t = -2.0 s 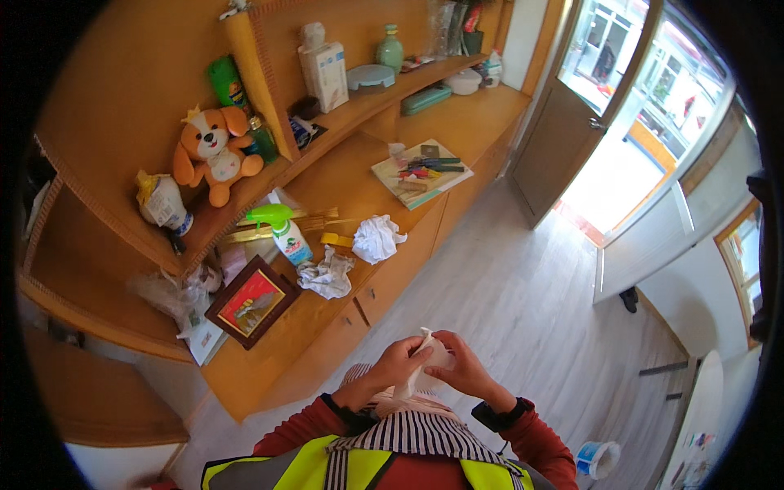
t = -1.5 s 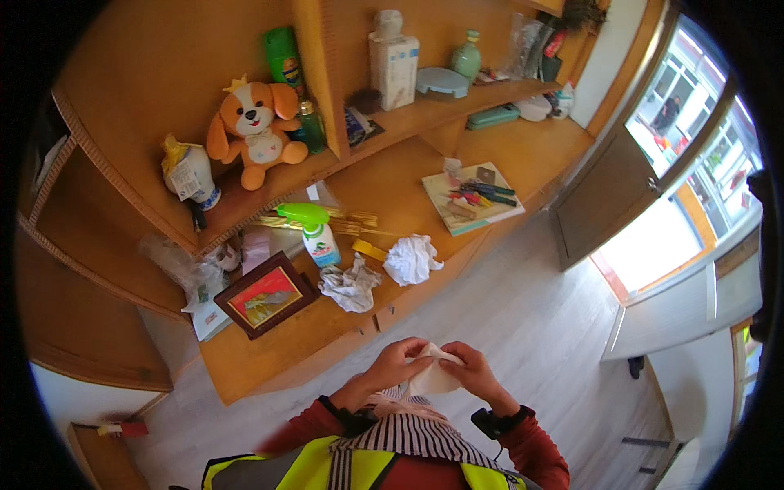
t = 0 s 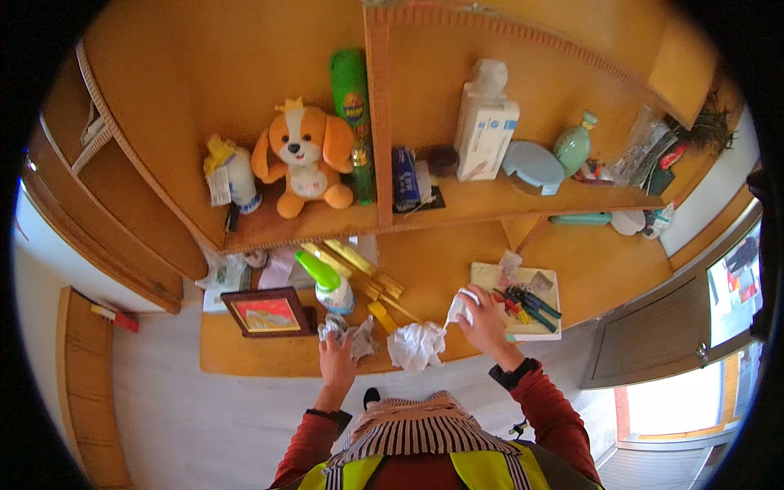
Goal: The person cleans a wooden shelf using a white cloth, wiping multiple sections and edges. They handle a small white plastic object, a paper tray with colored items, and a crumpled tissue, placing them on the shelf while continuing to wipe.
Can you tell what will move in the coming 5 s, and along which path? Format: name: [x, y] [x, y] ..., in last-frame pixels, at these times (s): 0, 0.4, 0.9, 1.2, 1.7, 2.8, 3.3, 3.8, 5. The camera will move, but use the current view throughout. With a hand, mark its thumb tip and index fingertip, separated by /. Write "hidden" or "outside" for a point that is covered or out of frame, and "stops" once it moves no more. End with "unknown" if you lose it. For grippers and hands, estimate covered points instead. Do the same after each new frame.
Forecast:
silver keys: hidden [488, 12] [488, 12] [488, 12] [494, 21] hidden outside [470, 10] [489, 20]
keys on a ring: hidden [393, 3] [393, 3] [393, 3] [393, 3] [406, 9] hidden hidden [482, 14]
small flat red packet: hidden [422, 4] [422, 4] [422, 4] [422, 4] [422, 4] [422, 4] [429, 8] [437, 13]
left hand: [354, 361]/[348, 340] [335, 363]/[325, 346] [340, 369]/[333, 353] [343, 372]/[340, 353] stops
right hand: [461, 317]/[462, 296] [436, 320]/[435, 301] [491, 244]/[491, 224] [543, 82]/[541, 65] [489, 20]/[490, 18] [403, 0]/[430, 11] outside [447, 30]/[451, 18] [457, 53]/[462, 30]

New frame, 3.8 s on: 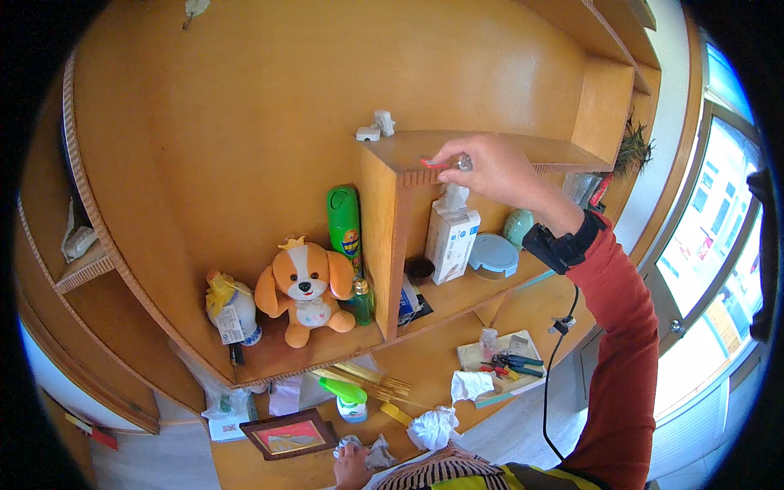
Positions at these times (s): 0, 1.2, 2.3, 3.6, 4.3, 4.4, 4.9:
silver keys: [463, 162] [497, 192] [432, 383] [437, 370] stops
keys on a ring: hidden [497, 193] [432, 383] [437, 371] stops
small flat red packet: [432, 162] [464, 191] [422, 384] stops
right hand: [442, 178]/[441, 162] [467, 212]/[464, 187] [423, 384]/[431, 384] [529, 220]/[527, 206] [364, 140]/[371, 124] [364, 139]/[379, 128] [363, 142]/[389, 133]

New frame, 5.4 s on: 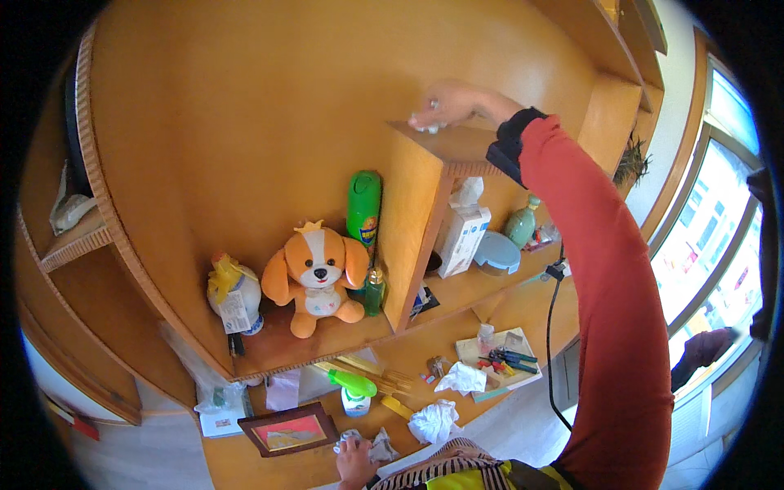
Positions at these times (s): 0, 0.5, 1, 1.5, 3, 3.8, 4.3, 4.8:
white plug base with prongs: [432, 107] [500, 306] [446, 374] [457, 392] [453, 398] [475, 403] stops
white plastic plug cover: [423, 125] [488, 323] [443, 381] [450, 395] [409, 417] [426, 411] [435, 414] [465, 412]
left hand: [378, 461]/[370, 447] [373, 463]/[367, 449] [393, 454]/[376, 429] [462, 406]/[448, 381] [384, 425]/[410, 402] [406, 419]/[422, 392] [418, 427]/[427, 396] [468, 427]/[447, 393]
right hand: [410, 123]/[433, 119] [503, 336]/[488, 307] [455, 367]/[439, 372] [462, 397]/[444, 388] [465, 397]/[438, 390] [488, 403]/[452, 388] [487, 414]/[463, 391] [488, 413]/[464, 389]

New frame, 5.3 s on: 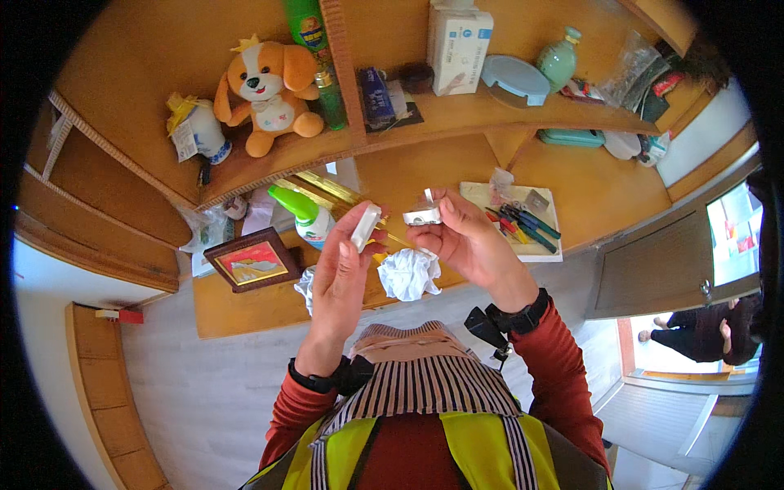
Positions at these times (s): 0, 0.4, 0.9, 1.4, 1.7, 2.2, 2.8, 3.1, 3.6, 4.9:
white plug base with prongs: [423, 214] [427, 208] [433, 209] [448, 203] [454, 204] [447, 204] [440, 212] [435, 218] [423, 219] [416, 228]
white plastic plug cover: [365, 228] [366, 218] [387, 215] [408, 221] [403, 226] [413, 226] [424, 226] [417, 225] [407, 227] [398, 233]
left hand: [344, 239]/[367, 206] [336, 220]/[376, 201] [358, 217]/[393, 200] [381, 226]/[413, 207] [372, 228]/[409, 208] [394, 237]/[416, 195] [434, 244]/[421, 195] [439, 249]/[416, 197] [432, 250]/[403, 199] [423, 255]/[398, 194]
right hand: [448, 199]/[421, 196] [455, 193]/[436, 198] [459, 203]/[448, 196] [472, 201]/[470, 202] [475, 198]/[466, 202] [467, 205]/[475, 209] [438, 224]/[462, 213] [432, 232]/[459, 216] [429, 237]/[436, 204] [430, 252]/[426, 212]

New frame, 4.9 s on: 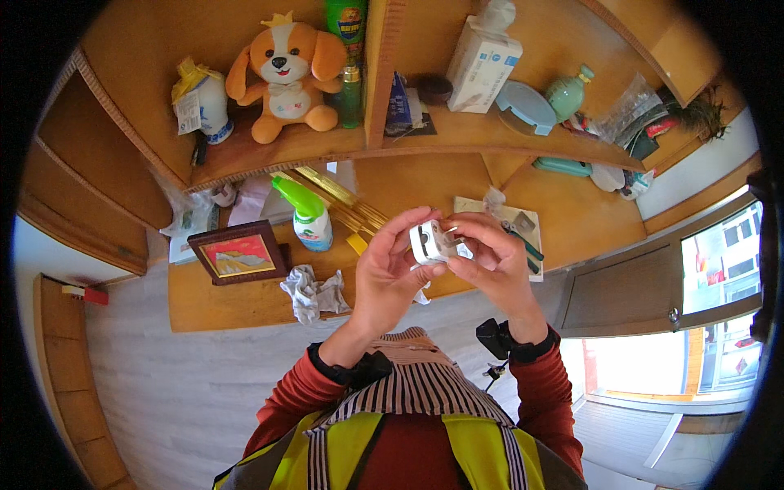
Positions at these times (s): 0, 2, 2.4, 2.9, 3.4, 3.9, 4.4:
white plug base with prongs: [439, 241] [425, 231] [418, 234] [411, 241] [407, 246] [413, 242] [404, 242]
white plastic plug cover: [420, 244] [408, 247] [405, 250] [398, 254] [394, 258] [399, 252] [402, 252]
left hand: [443, 268]/[424, 205] [376, 217]/[431, 236] [374, 217]/[430, 236] [368, 221]/[426, 238] [362, 230]/[406, 231] [369, 223]/[406, 222] [391, 249]/[405, 218]
right hand: [450, 266]/[450, 227] [449, 246]/[435, 219] [439, 251]/[432, 219] [426, 264]/[423, 229] [417, 273]/[417, 238] [419, 269]/[422, 234] [412, 267]/[416, 223]

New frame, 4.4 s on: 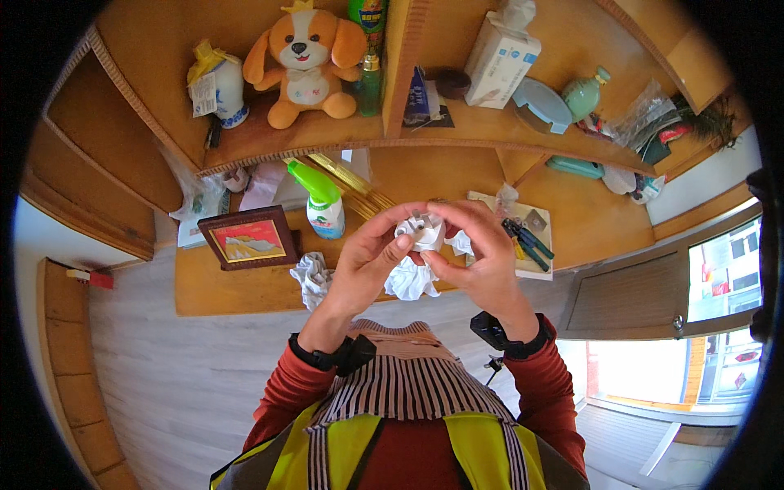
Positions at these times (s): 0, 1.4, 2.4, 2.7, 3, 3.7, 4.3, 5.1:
crumpled grey-white cloth: [312, 279] [312, 279] [312, 279] [320, 273] [322, 277] [525, 177] [677, 153] [703, 177]
crumpled bright white cloth: [410, 279] [410, 279] [402, 269] [415, 263] [414, 272] stops
white plug base with prongs: [421, 230] [476, 147] [475, 122] stops
white plastic plug cover: [419, 240] [471, 151] [474, 125] stops
left hand: [408, 236]/[422, 207] [386, 231]/[386, 211] [313, 280]/[311, 269] [318, 294]/[305, 274] [324, 299]/[314, 282] [392, 275]/[380, 226] [408, 167]/[414, 130] [679, 53]/[678, 43]
right hand: [428, 256]/[434, 212] [472, 161]/[479, 149] [413, 278]/[412, 253] [389, 288]/[387, 266] [365, 297]/[363, 277] [508, 203]/[505, 180] [680, 159]/[680, 149] [705, 179]/[707, 172]

